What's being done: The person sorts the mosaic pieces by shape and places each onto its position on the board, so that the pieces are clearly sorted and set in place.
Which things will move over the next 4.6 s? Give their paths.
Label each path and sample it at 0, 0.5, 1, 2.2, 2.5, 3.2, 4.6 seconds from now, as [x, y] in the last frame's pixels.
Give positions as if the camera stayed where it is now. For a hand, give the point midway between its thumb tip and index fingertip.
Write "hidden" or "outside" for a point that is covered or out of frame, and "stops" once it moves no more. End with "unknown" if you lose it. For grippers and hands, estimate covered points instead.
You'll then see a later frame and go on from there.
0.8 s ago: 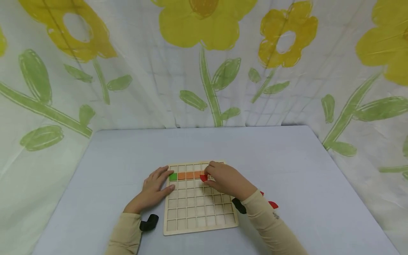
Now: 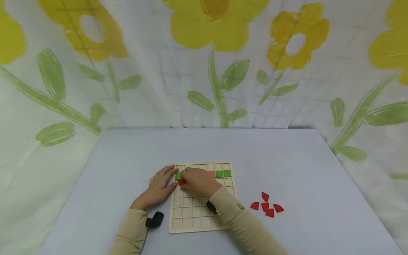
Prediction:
red quarter-circle tile: [265, 197] [265, 197] [265, 197] [264, 195] [264, 195] [262, 187] [188, 186]
right hand: [179, 186] [177, 187] [182, 180] [264, 196] [263, 198] [261, 191] [185, 185]

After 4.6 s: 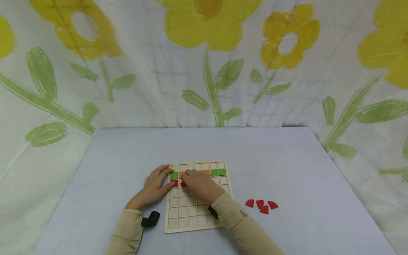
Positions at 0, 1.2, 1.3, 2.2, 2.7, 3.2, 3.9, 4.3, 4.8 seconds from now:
right hand: [181, 185] [178, 184] [178, 184] [180, 184] [214, 181] [258, 200] [266, 208] [266, 205] [267, 210]

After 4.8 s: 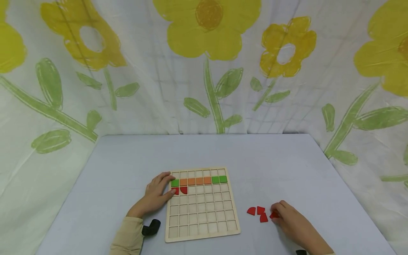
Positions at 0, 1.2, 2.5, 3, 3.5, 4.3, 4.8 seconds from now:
red quarter-circle tile: [274, 215] [207, 184] [192, 189] stops
right hand: [269, 218] [205, 189] [190, 190] [190, 191] [194, 187] [257, 216] [257, 213]

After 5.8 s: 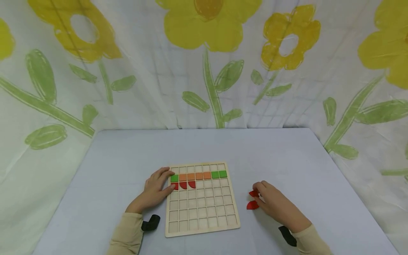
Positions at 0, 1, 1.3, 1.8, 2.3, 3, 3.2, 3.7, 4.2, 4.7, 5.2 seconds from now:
red quarter-circle tile: [254, 193] [200, 182] stops
red quarter-circle tile: [256, 205] [256, 205] [256, 205] [256, 205] [256, 205] [256, 205] [256, 205] [257, 203] [261, 204] [261, 203] [238, 189]
right hand: [251, 196] [199, 187] [198, 187] [197, 187] [198, 186] [253, 196] [260, 201] [251, 205] [255, 207] [258, 206] [235, 191]

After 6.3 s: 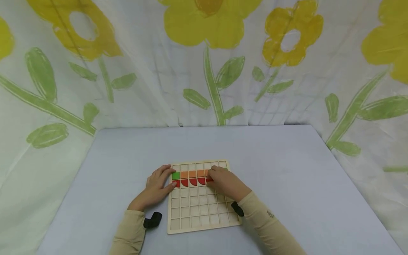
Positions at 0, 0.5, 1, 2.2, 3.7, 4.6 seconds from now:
red quarter-circle tile: hidden hidden hidden [252, 201] [219, 181] [217, 179]
right hand: [206, 184] [206, 183] [207, 181] [246, 203] [218, 185] [213, 183]

